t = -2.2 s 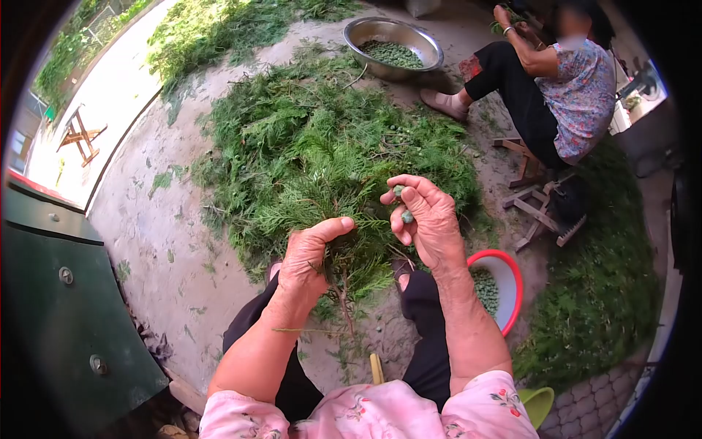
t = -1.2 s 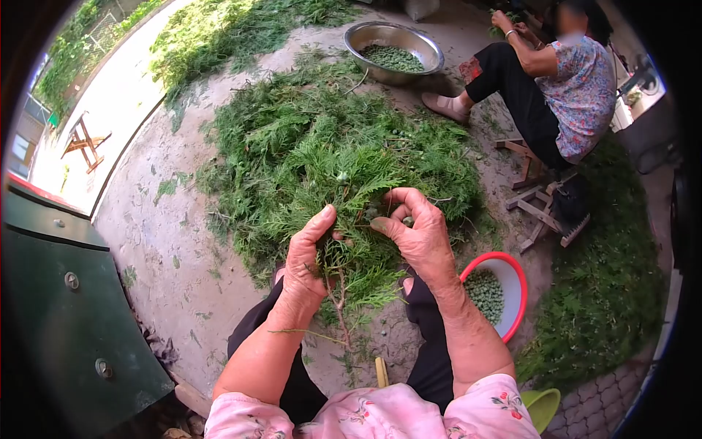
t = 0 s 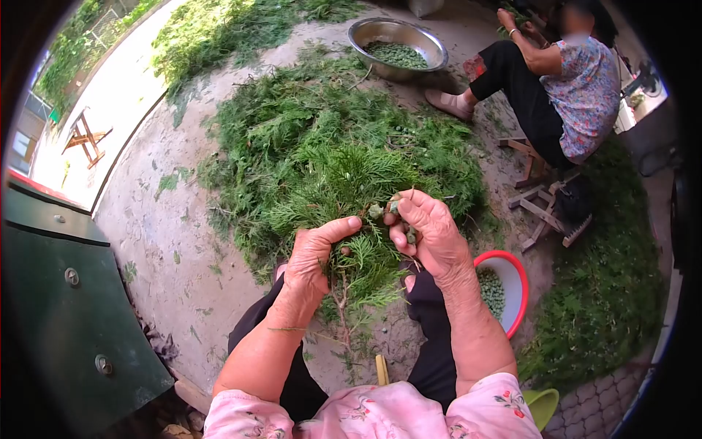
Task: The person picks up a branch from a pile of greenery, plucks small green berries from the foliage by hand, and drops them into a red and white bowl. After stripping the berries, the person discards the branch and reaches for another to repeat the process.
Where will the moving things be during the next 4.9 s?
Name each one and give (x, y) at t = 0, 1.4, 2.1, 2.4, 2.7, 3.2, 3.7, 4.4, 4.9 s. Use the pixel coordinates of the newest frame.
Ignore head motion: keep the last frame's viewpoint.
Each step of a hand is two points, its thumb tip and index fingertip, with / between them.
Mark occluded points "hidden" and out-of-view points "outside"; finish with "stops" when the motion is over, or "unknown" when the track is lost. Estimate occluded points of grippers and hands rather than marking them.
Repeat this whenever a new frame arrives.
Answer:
large cypress branch: (346, 222) (341, 215) (343, 216) (347, 214) (346, 214) (346, 215) (351, 219) (351, 215) (360, 222)
handful of green berries: (409, 230) hidden (427, 226) (429, 222) (430, 217) (432, 210) hidden hidden hidden
left hand: (358, 220)/(361, 217) (351, 212)/(356, 213) (365, 220)/(362, 210) (371, 229)/(363, 211) (368, 226)/(360, 209) (353, 214)/(361, 213) (360, 220)/(368, 222) (347, 213)/(349, 226) (366, 220)/(368, 229)
right hand: (404, 198)/(397, 205) (378, 226)/(377, 212) (415, 189)/(409, 180) (383, 207)/(394, 187) (382, 212)/(388, 192) (445, 174)/(422, 181) (382, 217)/(386, 194) (398, 209)/(390, 207) (402, 211)/(392, 201)

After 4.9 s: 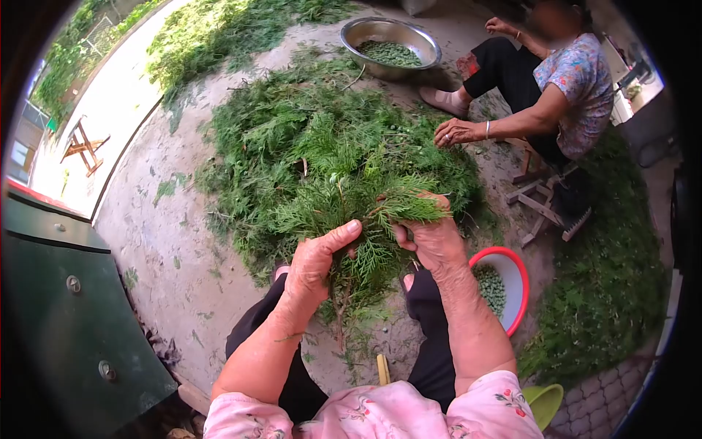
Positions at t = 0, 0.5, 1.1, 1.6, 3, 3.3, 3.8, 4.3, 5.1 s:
large cypress branch: (351, 223) (347, 217) (344, 219) (351, 229) (342, 227) (335, 221) (336, 222) (333, 217) (327, 218)
handful of green berries: hidden (462, 204) hidden hidden hidden (440, 213) (517, 284) hidden hidden
left hand: (356, 220)/(359, 230) (353, 219)/(353, 216) (366, 227)/(362, 214) (373, 236)/(369, 220) (353, 227)/(345, 211) (335, 212)/(338, 209) (329, 204)/(345, 202) (338, 212)/(343, 206) (339, 207)/(332, 194)
right hand: (393, 210)/(383, 200) (476, 173)/(459, 171) (378, 210)/(376, 197) (387, 219)/(384, 222) (392, 201)/(397, 189) (441, 184)/(428, 183) (518, 270)/(517, 267) (509, 237)/(507, 232) (369, 210)/(366, 190)

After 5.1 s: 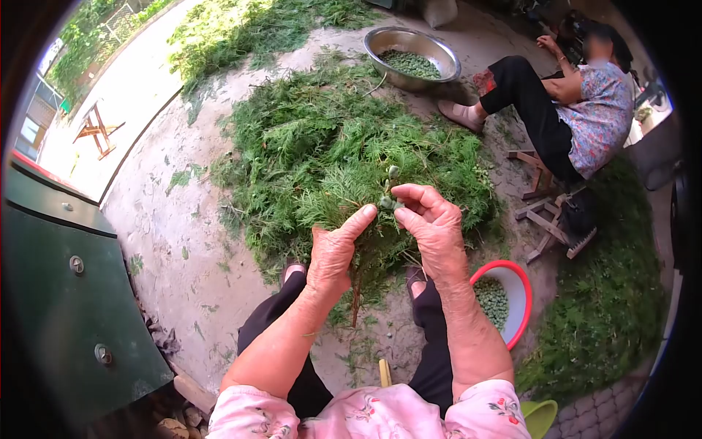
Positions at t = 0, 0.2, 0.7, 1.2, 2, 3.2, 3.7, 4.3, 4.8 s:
large cypress branch: (356, 217) (359, 218) (357, 214) (365, 217) (367, 215) (366, 215) (364, 215) (375, 223) (366, 216)
handful of green berries: hidden hidden (419, 200) hidden hidden hidden (438, 201) (455, 196) (468, 191)
left hand: (370, 207)/(363, 195) (378, 213)/(368, 196) (376, 219)/(366, 201) (384, 222)/(374, 205) (368, 212)/(373, 210) (380, 218)/(371, 200) (378, 224)/(370, 210) (390, 233)/(385, 219) (374, 237)/(365, 215)
right hand: (397, 213)/(396, 193) (397, 214)/(393, 193) (425, 191)/(417, 185) (406, 203)/(400, 202) (399, 215)/(396, 206) (405, 211)/(410, 196) (447, 184)/(439, 182) (415, 218)/(407, 202) (480, 181)/(468, 168)

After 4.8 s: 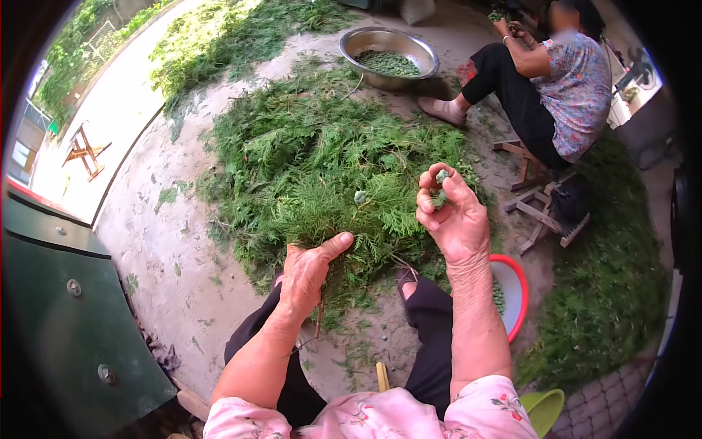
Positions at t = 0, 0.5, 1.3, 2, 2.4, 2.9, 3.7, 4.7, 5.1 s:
large cypress branch: (338, 225) (332, 230) (335, 228) (333, 228) (331, 227) (334, 225) (335, 227) (359, 235) (358, 235)
handful of green berries: (439, 193) (421, 200) (397, 211) (376, 220) (381, 226) (394, 214) (374, 222) hidden hidden
left hand: (347, 246)/(338, 225) (360, 242)/(351, 224) (357, 232)/(345, 217) (357, 236)/(355, 224) (347, 240)/(352, 233) (342, 223)/(352, 224) (363, 238)/(360, 225) (350, 245)/(355, 220) (353, 250)/(358, 225)
right hand: (451, 181)/(437, 169) (390, 216)/(382, 198) (409, 193)/(394, 193) (388, 197)/(375, 197) (382, 198)/(374, 201) (411, 192)/(389, 190) (386, 203)/(378, 198) (389, 217)/(391, 205) (373, 228)/(375, 210)

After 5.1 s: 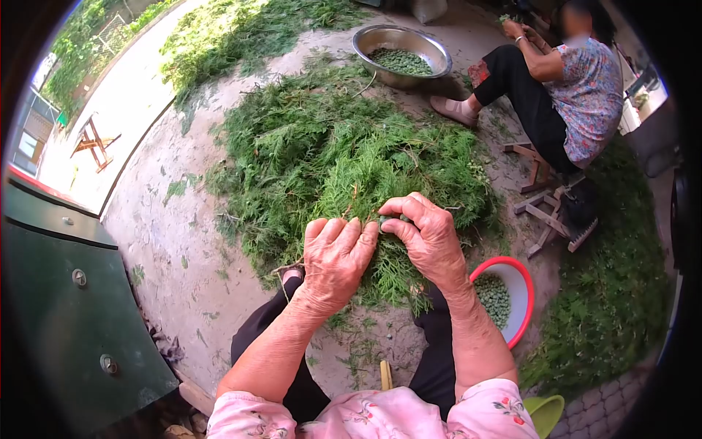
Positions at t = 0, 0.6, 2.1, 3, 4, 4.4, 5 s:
large cypress branch: (371, 233) (371, 223) (357, 215) (331, 208) (371, 343) (55, 160) hidden
left hand: (365, 247)/(371, 222) (373, 263)/(387, 241) (292, 208)/(311, 206) (243, 212)/(258, 204) (192, 234)/(201, 228) (170, 240)/(175, 234) (155, 238)/(159, 235)
right hand: (386, 226)/(389, 208) (469, 176)/(452, 178) (520, 274)/(517, 266) (393, 306)/(395, 290) (392, 334)/(396, 326) (105, 182)/(126, 142) (353, 278)/(354, 274)

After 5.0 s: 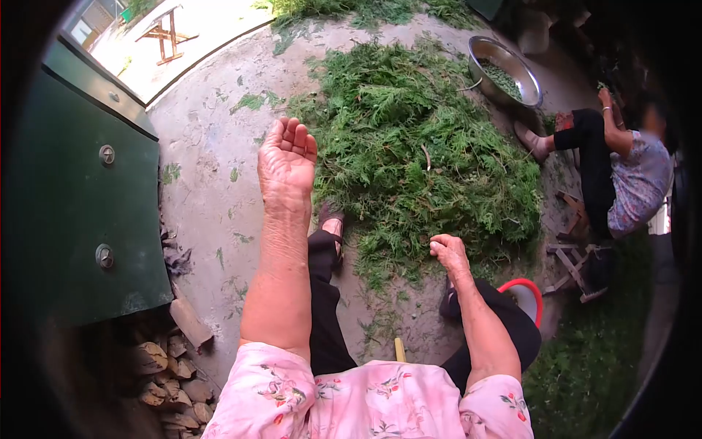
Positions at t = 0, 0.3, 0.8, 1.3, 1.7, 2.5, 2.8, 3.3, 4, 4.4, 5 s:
small cypress branch with berries: hidden hidden (448, 208) (453, 209) (494, 194) (449, 157) (473, 173) (486, 182) (489, 188) stops
left hand: (276, 122)/(282, 121) (269, 117)/(276, 115) (316, 116)/(323, 114) (379, 125)/(381, 125) (447, 176)/(448, 178) (467, 161)/(450, 158) (473, 175)/(458, 162) (497, 198)/(490, 183) (498, 198)/(491, 187) (497, 199)/(487, 195) (495, 199)/(491, 202)
right hand: (432, 244)/(431, 241) (423, 257)/(422, 256) (460, 219)/(471, 209) (474, 205)/(473, 200) (522, 183)/(522, 180) (458, 228)/(458, 220) (534, 186)/(535, 181) (509, 184)/(502, 182) (521, 189)/(521, 185) (507, 197)/(503, 183) (508, 199)/(504, 186)

